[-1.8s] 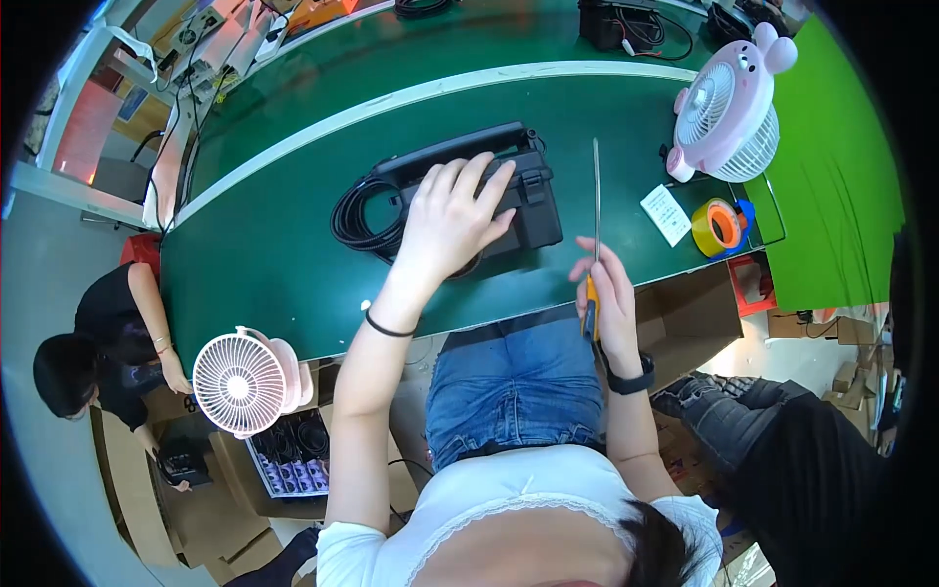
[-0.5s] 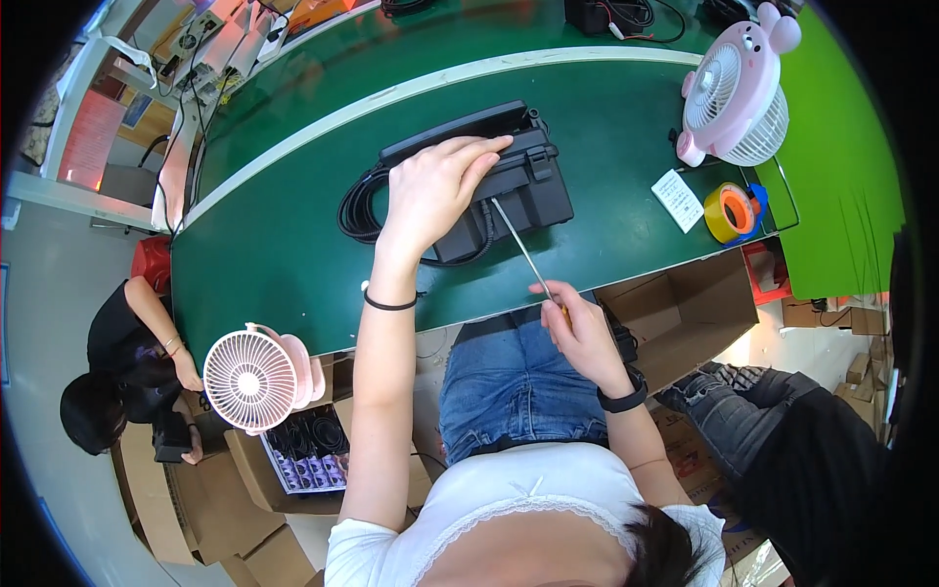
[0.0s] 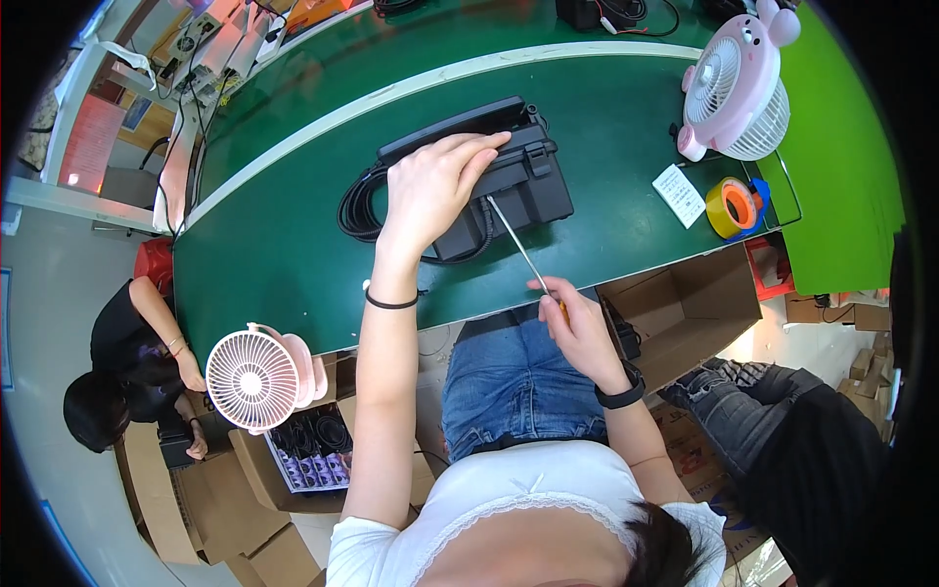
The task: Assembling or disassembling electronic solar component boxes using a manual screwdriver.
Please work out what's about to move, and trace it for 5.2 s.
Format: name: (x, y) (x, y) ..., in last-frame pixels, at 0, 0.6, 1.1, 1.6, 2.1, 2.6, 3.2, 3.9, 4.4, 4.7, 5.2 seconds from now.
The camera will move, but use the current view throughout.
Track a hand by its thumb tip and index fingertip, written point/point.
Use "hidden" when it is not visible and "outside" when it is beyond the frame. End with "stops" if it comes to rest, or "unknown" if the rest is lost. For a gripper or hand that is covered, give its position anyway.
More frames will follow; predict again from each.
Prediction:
black solar panel box: (481, 176) (479, 180) (483, 177) (486, 177) (503, 172) (511, 177) (486, 178) (480, 177) (491, 163) stops
left hand: (496, 152)/(503, 138) (491, 154)/(501, 140) (492, 152)/(500, 140) (489, 153)/(499, 140) (477, 147)/(489, 135) (473, 143)/(486, 132) (489, 147)/(499, 137) (493, 142)/(500, 131) (500, 118)/(500, 121) (499, 125)/(501, 122) (497, 133)/(501, 127)
right hand: (546, 301)/(535, 284) (549, 298)/(533, 286) (546, 301)/(534, 287) (546, 299)/(533, 282) (538, 296)/(528, 281) (531, 298)/(521, 287) (541, 297)/(523, 286) (540, 295)/(523, 284) (544, 281)/(518, 270) (543, 282)/(517, 274) (539, 302)/(510, 298)

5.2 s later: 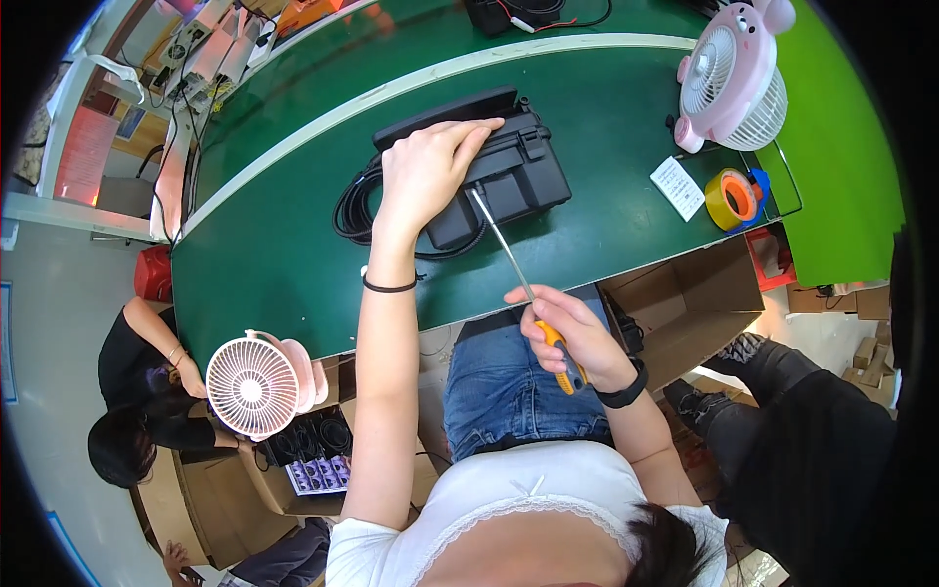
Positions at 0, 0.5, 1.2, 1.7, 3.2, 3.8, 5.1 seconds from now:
orange-handled screwdriver: (530, 293) (511, 298) (641, 253) (638, 224) (589, 167) (585, 178) (589, 159)
black solar panel box: (477, 166) (474, 167) (485, 200) (494, 258) (257, 213) (218, 241) (218, 241)
black solar panel box: (508, 15) (508, 15) (508, 15) (508, 15) (508, 15) (508, 15) (420, 216)
coiled black cable: (364, 205) (364, 205) (364, 205) (364, 205) (240, 292) (179, 337) (179, 337)
left hand: (487, 130)/(492, 124) (487, 134)/(491, 127) (506, 235)/(503, 201) (482, 337)/(436, 341) (289, 225)/(227, 278) (392, 146)/(365, 124) (381, 283)/(361, 274)
right hand: (537, 302)/(507, 298) (512, 304)/(487, 296) (615, 258)/(622, 253) (590, 237)/(607, 234) (589, 203)/(595, 175) (590, 222)/(597, 196) (583, 206)/(596, 182)

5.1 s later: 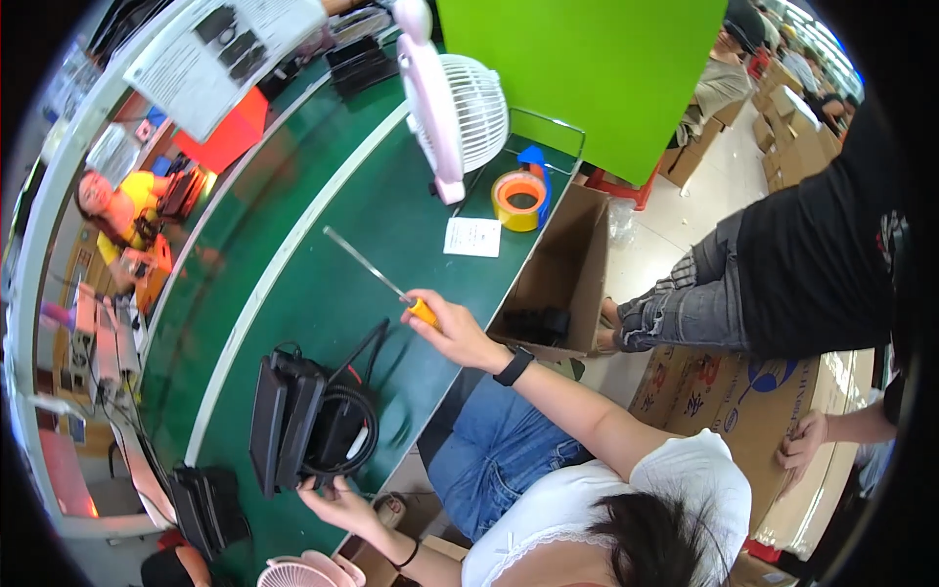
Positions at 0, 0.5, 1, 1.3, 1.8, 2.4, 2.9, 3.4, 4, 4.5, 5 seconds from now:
orange-handled screwdriver: (389, 285) (383, 308) (388, 311) (376, 324) (381, 321) (411, 299) (376, 292) (429, 253) (411, 298) (396, 304) (402, 304)
black solar panel box: (305, 421) (312, 425) (303, 424) (290, 412) (307, 409) (309, 403) (325, 400) (349, 356) (344, 393) stops
coiled black cable: (342, 430) (342, 430) (342, 430) (342, 430) (334, 428) (291, 552) (293, 480) (266, 465) stops
red wire with white fuse holder: (357, 443) (357, 443) (357, 443) (357, 443) (357, 443) (357, 443) (357, 443) (357, 443) (392, 440) (336, 424) (367, 424)
left hand: (331, 472)/(313, 475) (341, 487)/(302, 499) (287, 454)/(239, 459) (250, 422)/(214, 416) (346, 443)/(315, 428) (301, 572)/outside (332, 493)/(320, 492) (397, 446)/(354, 426) (384, 451)/(375, 448) (324, 452)/(319, 441) (407, 434)/(365, 437)
right hand: (411, 322)/(407, 295) (389, 358)/(387, 331) (390, 362)/(390, 338) (387, 384)/(388, 354) (390, 371)/(389, 347) (396, 344)/(401, 320) (380, 357)/(383, 328) (416, 314)/(427, 286) (409, 363)/(417, 336) stops

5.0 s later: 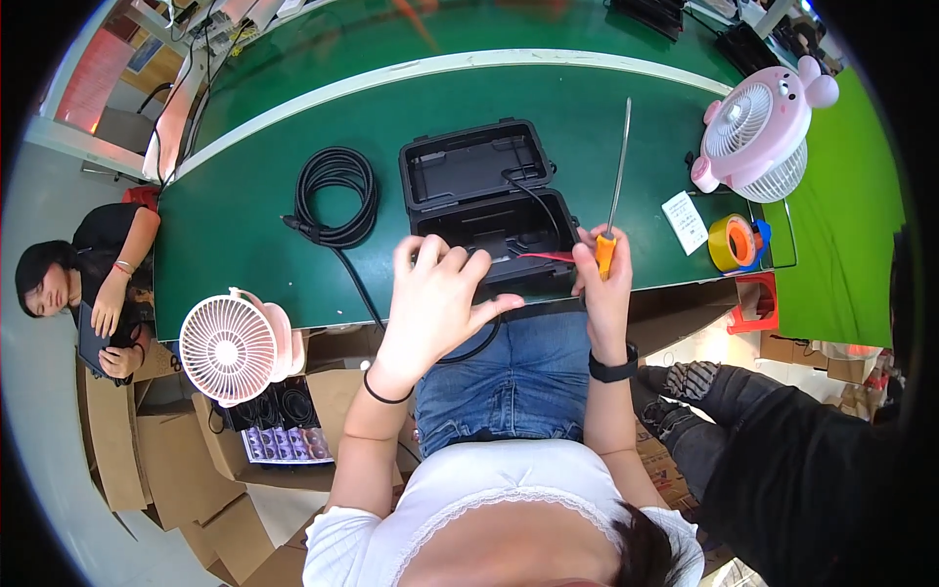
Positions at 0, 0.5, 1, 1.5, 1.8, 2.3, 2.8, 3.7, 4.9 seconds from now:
orange-handled screwdriver: (615, 203) (615, 243) (610, 249) (608, 248) (607, 245) (595, 236) (597, 219) (603, 198) (542, 195)
black solar panel box: (489, 208) (477, 231) (468, 239) (473, 239) (472, 238) (469, 237) (455, 229) (458, 224) (454, 202)
red wire with white fuse holder: (502, 257) (467, 273) (448, 278) (454, 294) (443, 292) (443, 292) (443, 292) hidden hidden
left hand: (520, 300)/(475, 264) (470, 278)/(456, 260) (460, 335)/(442, 311) (447, 319)/(434, 285) (403, 219)/(370, 187) (397, 200)/(373, 166) (390, 234)/(361, 205) (426, 293)/(396, 268) (419, 258)/(395, 232)
right hand: (570, 244)/(591, 227) (550, 293)/(579, 272) (546, 300)/(575, 278) (548, 298)/(575, 276) (548, 297)/(575, 273) (546, 291)/(567, 267) (541, 275)/(565, 248) (562, 241)/(571, 218) (520, 224)/(552, 205)

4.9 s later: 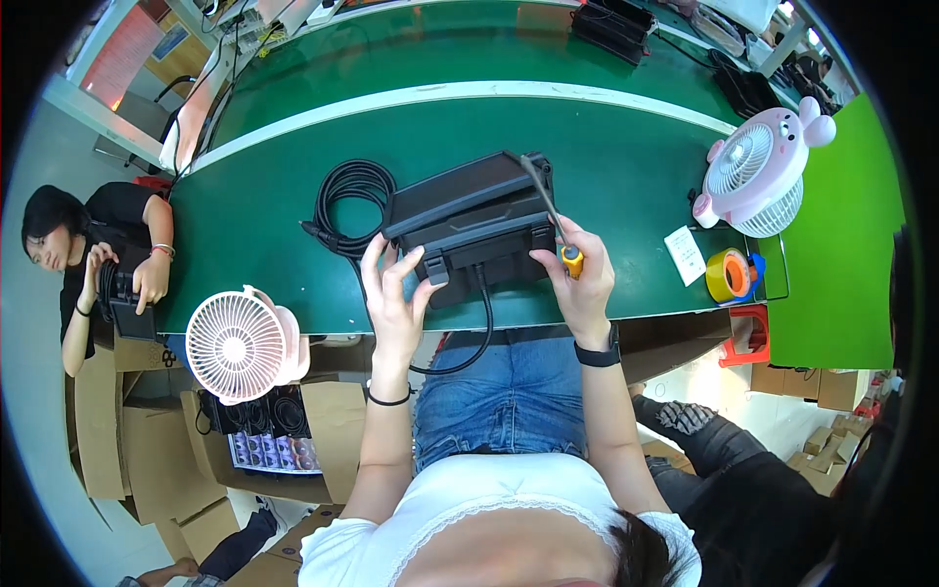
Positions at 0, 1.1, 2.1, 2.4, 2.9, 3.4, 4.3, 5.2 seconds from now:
orange-handled screwdriver: (558, 225) (577, 185) (571, 176) (562, 147) (558, 162) (553, 172) (515, 257) (512, 270)
black solar panel box: (474, 225) (477, 220) (475, 212) (463, 195) (460, 179) (464, 177) stops
left hand: (435, 276)/(416, 248) (450, 287)/(428, 272) (433, 243)/(381, 206) (427, 216)/(369, 188) (425, 198)/(374, 165) (481, 173)/(483, 123) (441, 133)/(449, 134) (439, 138)/(447, 135)
right hand: (534, 250)/(566, 234) (544, 244)/(564, 217) (536, 222)/(556, 205) (525, 192)/(548, 181) (530, 197)/(543, 191) (546, 212)/(549, 201) (534, 293)/(535, 269) (539, 309)/(527, 283)

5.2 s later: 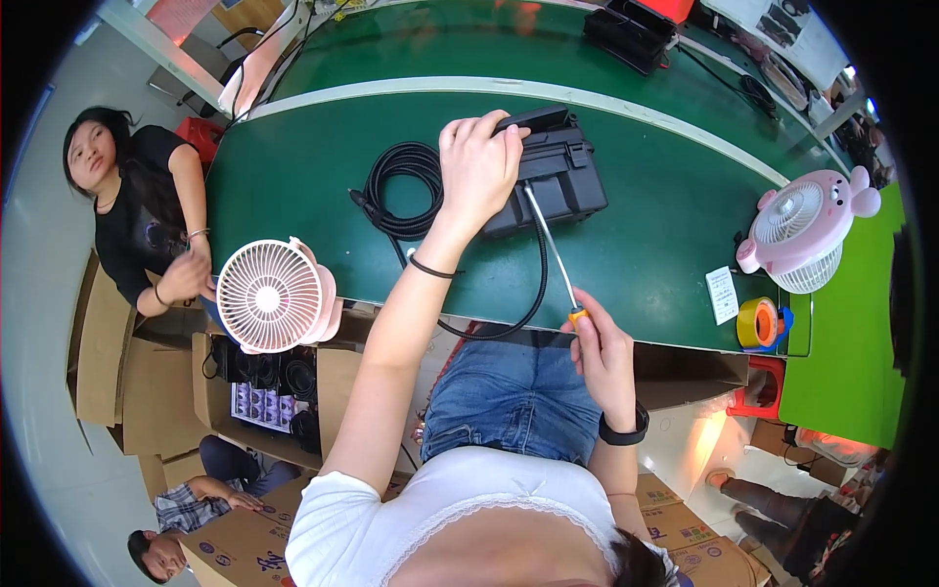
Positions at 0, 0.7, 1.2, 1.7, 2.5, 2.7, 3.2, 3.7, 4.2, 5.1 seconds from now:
orange-handled screwdriver: (562, 274) (553, 272) (549, 279) (546, 292) (687, 257) (692, 264) (673, 230) (680, 238) (681, 244) (663, 235)
black solar panel box: (537, 170) (543, 173) (543, 172) (540, 173) (555, 264) (553, 262) (528, 262) (438, 145) (337, 119) (295, 135)
coiled black cable: (405, 189) (405, 189) (405, 189) (405, 189) (405, 189) (405, 189) (405, 189) (376, 145) (305, 154) (247, 199)
left hand: (516, 132)/(523, 131) (520, 137)/(525, 135) (520, 139)/(525, 134) (511, 142)/(520, 136) (537, 317)/(529, 309) (524, 333)/(469, 205) (511, 324)/(449, 237) (429, 157)/(356, 146) (350, 119)/(286, 164) (513, 200)/(518, 171)
right hand: (581, 318)/(573, 290) (566, 318)/(568, 286) (555, 319)/(557, 289) (565, 312)/(542, 290) (634, 282)/(657, 267) (637, 280)/(661, 270) (646, 254)/(656, 244) (648, 260)/(659, 247) (647, 264)/(659, 249) (635, 262)/(648, 246)

